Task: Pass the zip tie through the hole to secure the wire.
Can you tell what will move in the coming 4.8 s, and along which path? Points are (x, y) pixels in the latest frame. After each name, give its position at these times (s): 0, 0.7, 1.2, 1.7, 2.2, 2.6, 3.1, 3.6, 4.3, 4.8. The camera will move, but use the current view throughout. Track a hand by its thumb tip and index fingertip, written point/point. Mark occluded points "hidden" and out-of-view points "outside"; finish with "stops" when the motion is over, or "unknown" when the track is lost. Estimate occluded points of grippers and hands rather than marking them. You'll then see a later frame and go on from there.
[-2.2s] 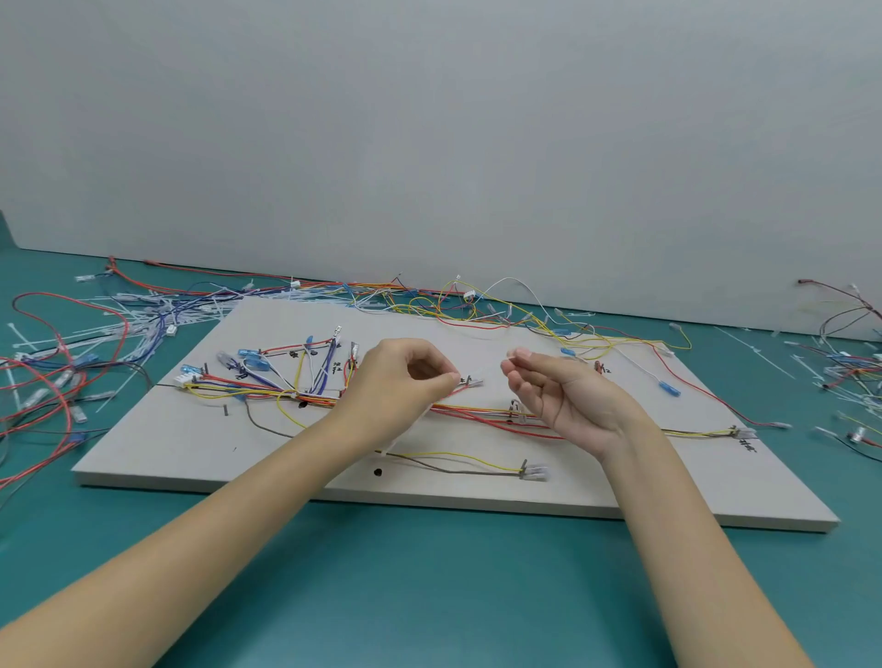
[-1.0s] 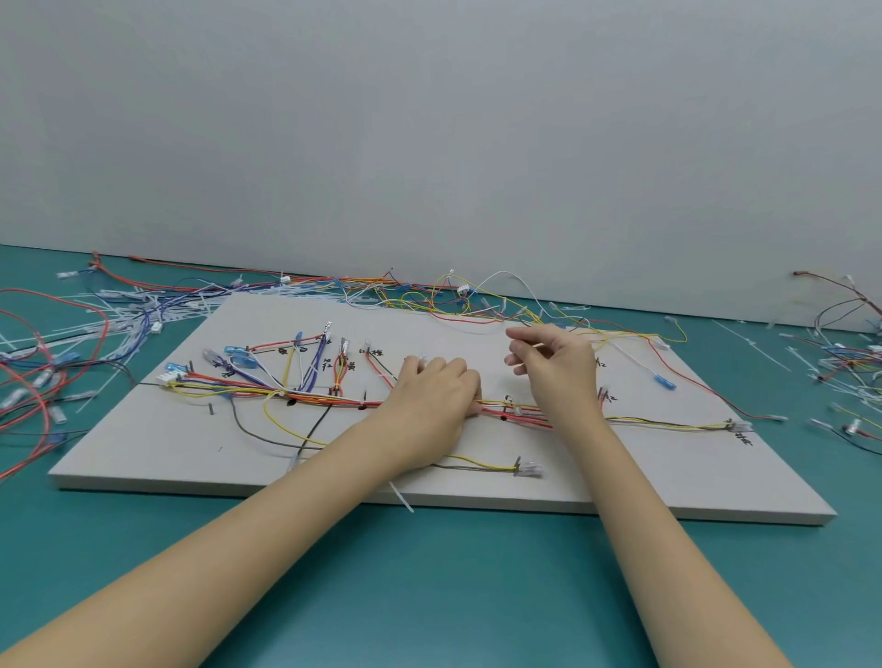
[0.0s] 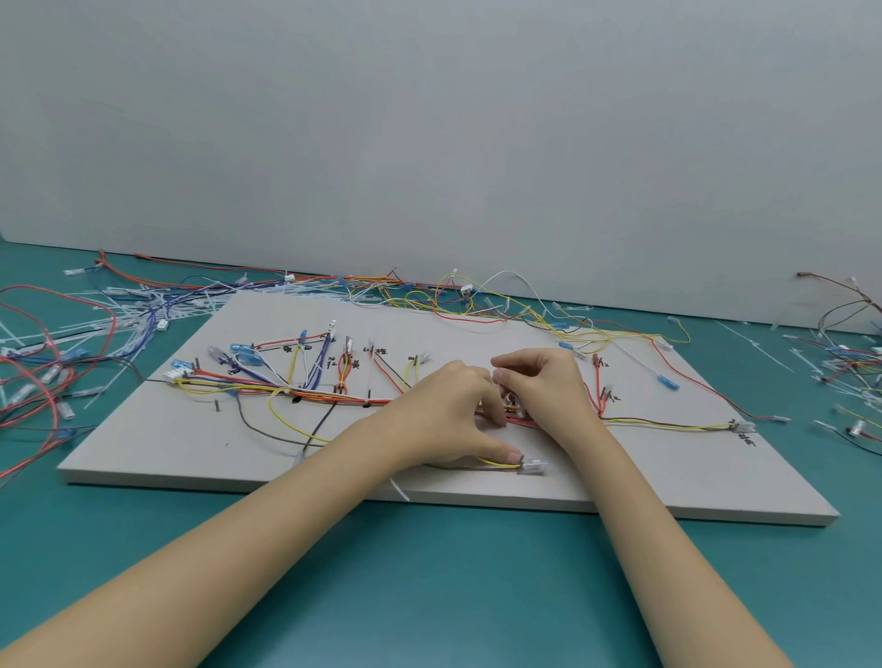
left hand: (524, 450)/(509, 421) (519, 413)/(502, 420) (517, 396)/(516, 414) (519, 424)/(504, 396) (514, 401)/(486, 390) (510, 403)/(485, 393) (509, 403)/(486, 394) (512, 401)/(498, 394) stops
right hand: (502, 374)/(494, 363) (502, 371)/(499, 364) (501, 382)/(498, 381) (506, 383)/(504, 383) (506, 387)/(504, 386) (499, 389)/(498, 390) (498, 389)/(496, 390) (499, 391)/(497, 390) (498, 388)/(496, 388) (498, 394)/(496, 396)

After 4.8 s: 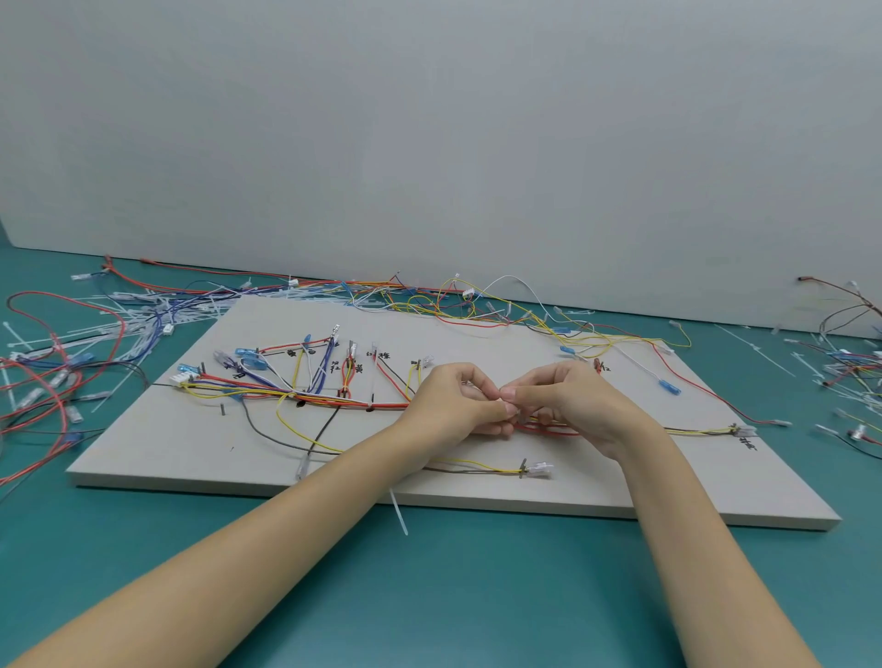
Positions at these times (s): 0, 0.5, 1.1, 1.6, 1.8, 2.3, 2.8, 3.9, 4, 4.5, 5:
right hand: (500, 398)/(498, 400) (501, 392)/(498, 398) (507, 391)/(504, 389) (507, 381)/(505, 382) (503, 389)/(501, 389) (501, 391)/(497, 390) (502, 390)/(496, 393) (497, 389)/(501, 399) (499, 389)/(503, 398) stops

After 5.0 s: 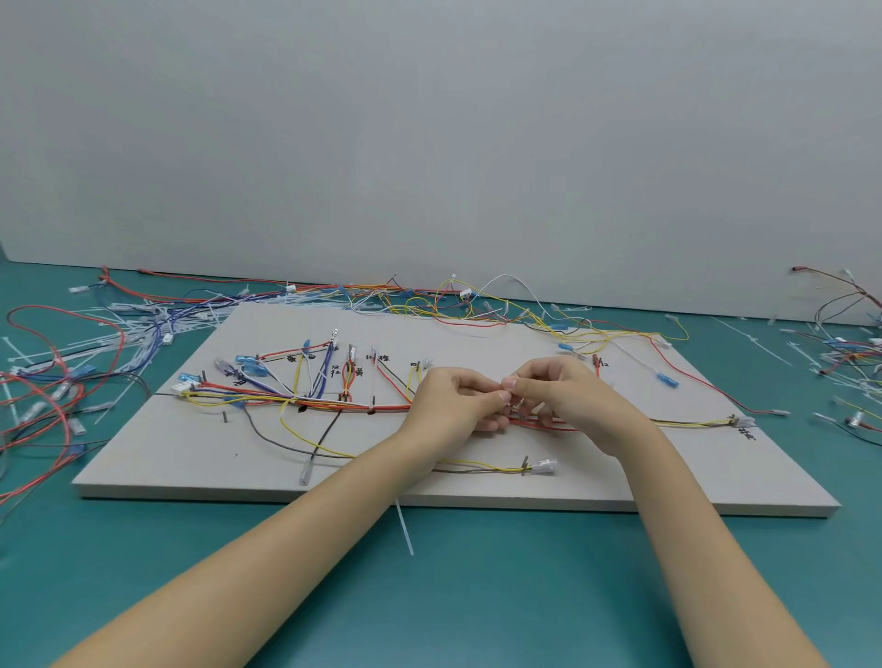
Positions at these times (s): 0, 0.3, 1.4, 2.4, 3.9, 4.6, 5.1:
left hand: (504, 395)/(504, 396) (505, 397)/(505, 398) (503, 396)/(506, 400) (500, 398)/(506, 408) (504, 390)/(507, 389) (418, 301)/(426, 290) (211, 337)/(212, 334)
right hand: (500, 381)/(504, 393) (500, 380)/(504, 392) (502, 383)/(505, 388) (504, 385)/(506, 389) (507, 393)/(511, 395) (516, 354)/(513, 380) (516, 364)/(514, 381)

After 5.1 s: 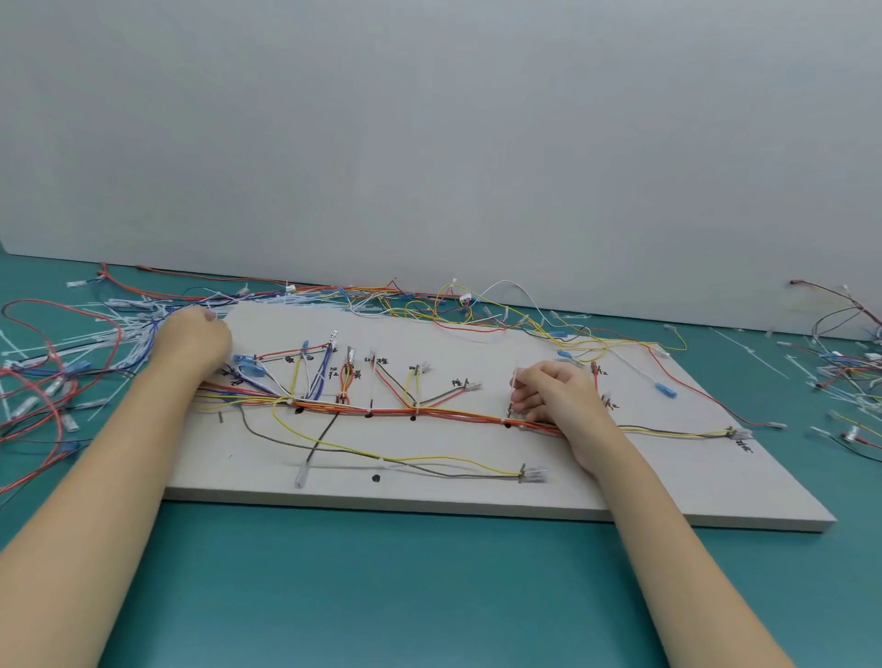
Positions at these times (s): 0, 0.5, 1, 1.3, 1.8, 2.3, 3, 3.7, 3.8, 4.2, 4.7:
white zip tie: (513, 394) (515, 394) (516, 394) (517, 395) (516, 394) (451, 403) stops
white zip tie: hidden hidden hidden (197, 330) (195, 312) (340, 276) (481, 380) (485, 379) (468, 379) (434, 374) (434, 375)
white board with wire harness: (446, 412) (446, 412) (446, 412) (446, 412) (446, 412) (446, 412) (446, 412) (432, 413) (413, 416) (380, 420) (376, 421)
left hand: (208, 335)/(209, 333) (234, 327)/(202, 324) (195, 333)/(196, 341) (180, 333)/(202, 341) (184, 315)/(186, 319) (339, 275)/(340, 278) (483, 382)/(485, 385) (480, 375)/(482, 378) (464, 375)/(466, 378) (430, 375)/(433, 377) (433, 372)/(434, 377)
right hand: (515, 371)/(512, 387) (518, 368)/(515, 385) (519, 368)/(516, 384) (520, 369)/(515, 385) (521, 368)/(517, 383) (545, 367)/(536, 375) (608, 391)/(606, 397) (594, 396)/(593, 390) (581, 402)/(576, 396) (551, 408)/(549, 400) (553, 407)/(546, 405)

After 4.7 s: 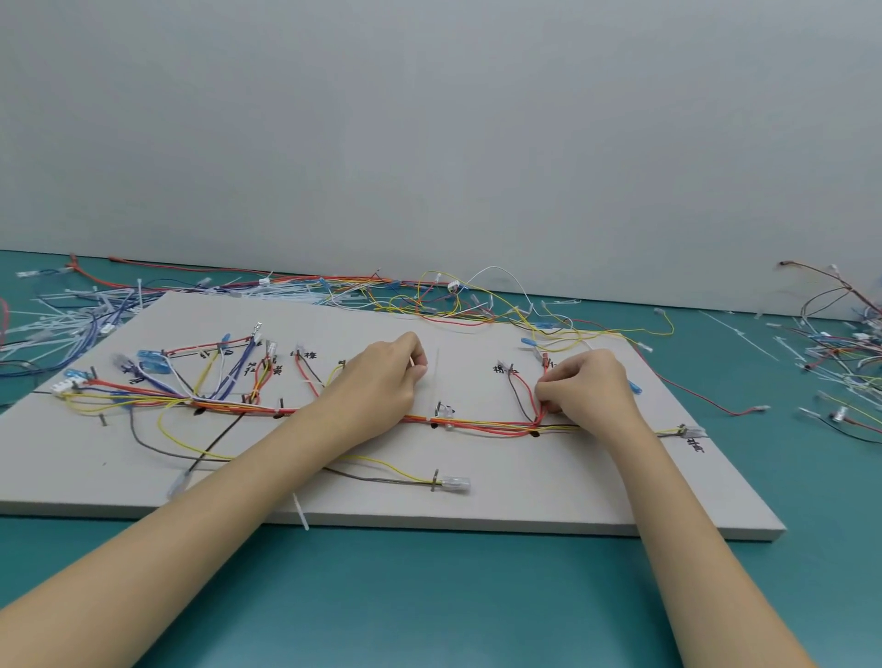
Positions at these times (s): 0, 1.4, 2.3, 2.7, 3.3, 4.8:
white zip tie: (420, 365) (461, 349) (452, 368) (467, 361) (454, 368) (539, 368)
left hand: (419, 362)/(420, 367) (434, 355)/(433, 357) (451, 370)/(447, 367) (447, 368)/(447, 367) (449, 368)/(447, 371) (516, 433)/(505, 413)
right hand: (543, 395)/(535, 393) (494, 346)/(483, 348) (460, 370)/(451, 363) (495, 348)/(491, 348) (467, 361)/(467, 359) (577, 334)/(574, 334)

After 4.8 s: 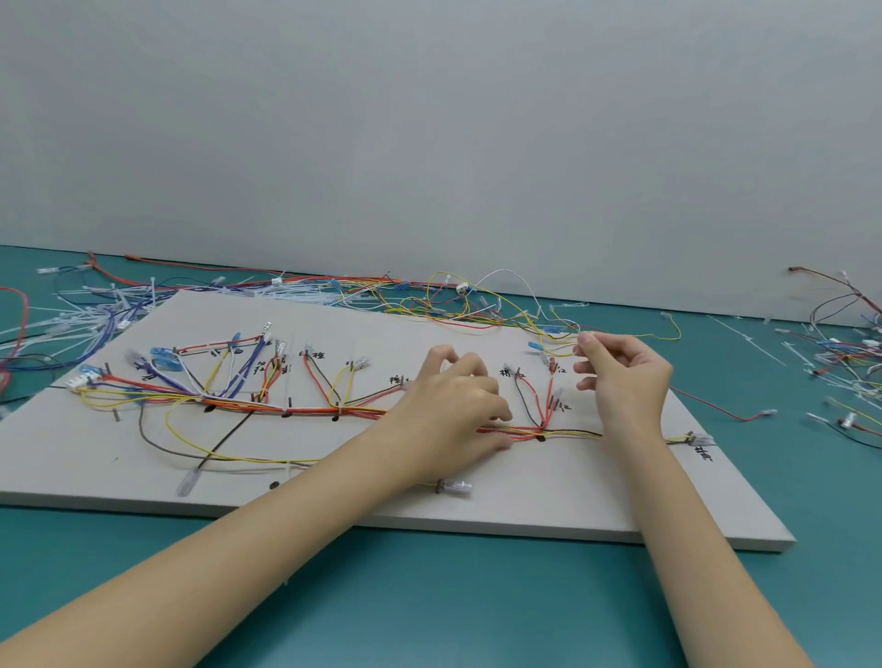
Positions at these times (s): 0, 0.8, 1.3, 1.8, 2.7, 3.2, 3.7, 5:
white zip tie: (547, 369) (523, 387) (517, 398) (527, 412) stops
left hand: (525, 433)/(514, 413) (515, 418)/(505, 421) (516, 420)/(506, 421) (560, 465)/(548, 453) (541, 460)/(537, 458) (538, 450)/(538, 456) (537, 438)/(537, 439) (537, 402)/(526, 393)
right hand: (586, 336)/(583, 337) (540, 353)/(537, 363) (519, 371)/(522, 387) (521, 380)/(522, 397) (520, 380)/(526, 402) (521, 380)/(526, 403) (520, 381)/(525, 403) (526, 389)/(526, 401)

